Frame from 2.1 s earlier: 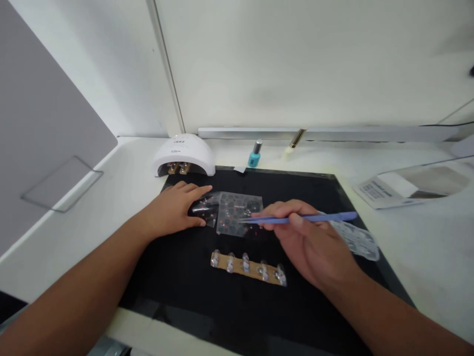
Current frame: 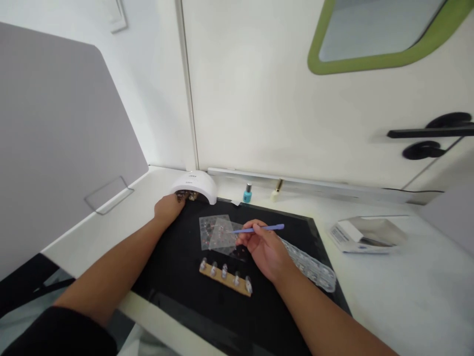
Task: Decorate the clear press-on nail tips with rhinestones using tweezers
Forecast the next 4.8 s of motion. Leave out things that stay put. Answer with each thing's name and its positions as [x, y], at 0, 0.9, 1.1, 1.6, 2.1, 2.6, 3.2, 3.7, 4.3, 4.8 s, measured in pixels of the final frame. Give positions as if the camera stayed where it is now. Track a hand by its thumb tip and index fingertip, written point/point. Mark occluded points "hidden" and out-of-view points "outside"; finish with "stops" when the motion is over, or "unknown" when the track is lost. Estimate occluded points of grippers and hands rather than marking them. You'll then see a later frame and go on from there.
blue-purple tweezers: [256, 229] [270, 221] [264, 221] [262, 224] [269, 225] [260, 227] [252, 233] [269, 229] [278, 230] [279, 235]
clear nail sticker sheet: [215, 231] [215, 231] [215, 231] [215, 231] [215, 231] [225, 226] [229, 229] [230, 225] [236, 222] [235, 222]
wooden strip with nail tips: [181, 197] [110, 230] [113, 233] [113, 233] [113, 233] hidden hidden hidden hidden hidden
left hand: [225, 207]/[221, 203] [166, 240]/[166, 232] [195, 247]/[201, 231] [247, 253]/[257, 222] [246, 241]/[255, 223] [248, 259]/[259, 228] [252, 250]/[262, 225] [245, 232]/[250, 209] [245, 244]/[241, 212] [251, 263]/[255, 234]
right hand: [291, 225]/[282, 218] [301, 215]/[297, 219] [297, 215]/[294, 219] [292, 220]/[290, 223] [294, 221]/[291, 225] [281, 224]/[279, 228] [274, 229]/[271, 235] [294, 228]/[288, 232] [304, 227]/[295, 233] [299, 232]/[288, 235]

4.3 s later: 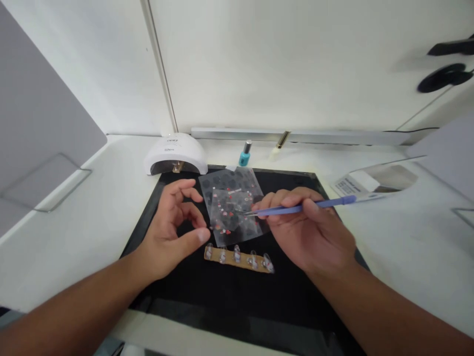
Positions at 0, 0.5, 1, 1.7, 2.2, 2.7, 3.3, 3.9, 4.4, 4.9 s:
blue-purple tweezers: [301, 208] [305, 215] [310, 226] [310, 229] [311, 228] [316, 228] [320, 231] [323, 237] [316, 223] [323, 218]
clear nail sticker sheet: [233, 205] [232, 205] [234, 205] [231, 211] [231, 211] [232, 208] [234, 203] [233, 203] [222, 193] [219, 200]
left hand: [251, 232]/[239, 189] [265, 253]/[264, 216] [262, 249]/[263, 218] [248, 241]/[258, 223] [246, 239]/[254, 219] [247, 232]/[250, 212] [250, 226]/[249, 205] [252, 230]/[250, 208] [243, 211]/[240, 194] [249, 210]/[245, 199]
right hand: [349, 198]/[329, 208] [342, 208]/[322, 213] [346, 217]/[319, 221] [352, 225]/[322, 226] [347, 224]/[319, 227] [341, 223]/[316, 225] [343, 227]/[316, 227] [344, 236]/[315, 231] [340, 219]/[318, 221] [346, 217]/[331, 222]

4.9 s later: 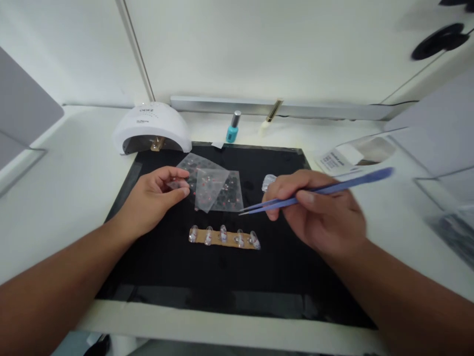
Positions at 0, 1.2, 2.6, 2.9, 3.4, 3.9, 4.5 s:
blue-purple tweezers: [317, 194] [292, 200] [294, 199] [294, 198] [292, 198] stops
clear nail sticker sheet: [200, 181] [223, 183] stops
left hand: [235, 190]/[231, 179] [264, 246]/[267, 235] stops
right hand: [344, 192]/[326, 198] [293, 202]/[292, 209] [294, 201]/[293, 210] [295, 201]/[294, 209] [293, 200]/[292, 208] stops

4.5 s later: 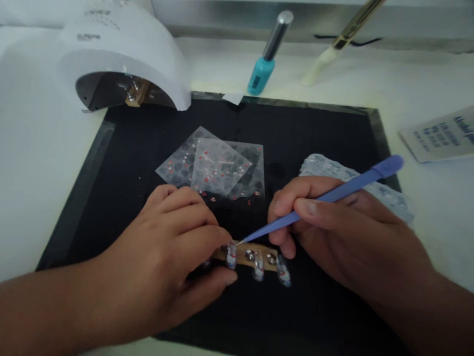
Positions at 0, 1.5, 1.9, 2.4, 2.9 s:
right hand: [325, 201]/[320, 213] [316, 198]/[322, 216] [314, 199]/[314, 208] [315, 200]/[317, 208] [316, 196]/[316, 204]

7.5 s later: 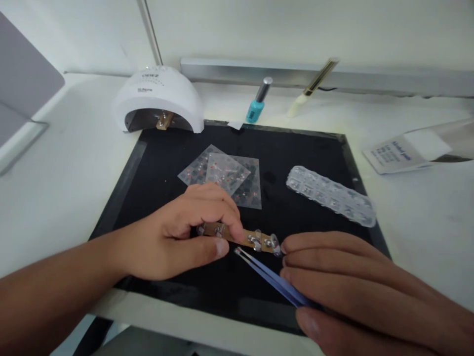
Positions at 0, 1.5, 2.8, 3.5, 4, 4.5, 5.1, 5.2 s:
blue-purple tweezers: [296, 295] hidden [376, 284] [369, 241] [306, 222] [311, 220] [315, 220] [315, 221]
tiny nail decoration: [238, 251] hidden [238, 250] [220, 229] [220, 231] [227, 229] [231, 226] [231, 226]
left hand: [268, 239]/[284, 247] [267, 254]/[269, 257] [269, 250]/[284, 239] [255, 234]/[262, 217] [261, 237]/[264, 223] [261, 240]/[264, 230] [259, 240]/[267, 222] [257, 239]/[267, 222]

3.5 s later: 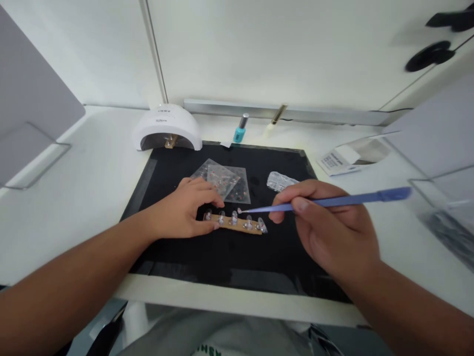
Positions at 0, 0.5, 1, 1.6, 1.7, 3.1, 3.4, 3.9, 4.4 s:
blue-purple tweezers: [326, 203] [294, 204] [297, 204] [300, 205] [300, 205] [298, 206] stops
left hand: [258, 225]/[263, 213] [262, 229]/[264, 218] [263, 230]/[265, 223] [262, 229]/[267, 216] [261, 228]/[267, 215] [263, 227]/[263, 220] [263, 227]/[262, 222] stops
right hand: [322, 201]/[319, 203] [298, 199]/[294, 203] [294, 198]/[293, 203] [297, 203]/[292, 203] [297, 204]/[292, 202] [295, 200]/[293, 205] stops

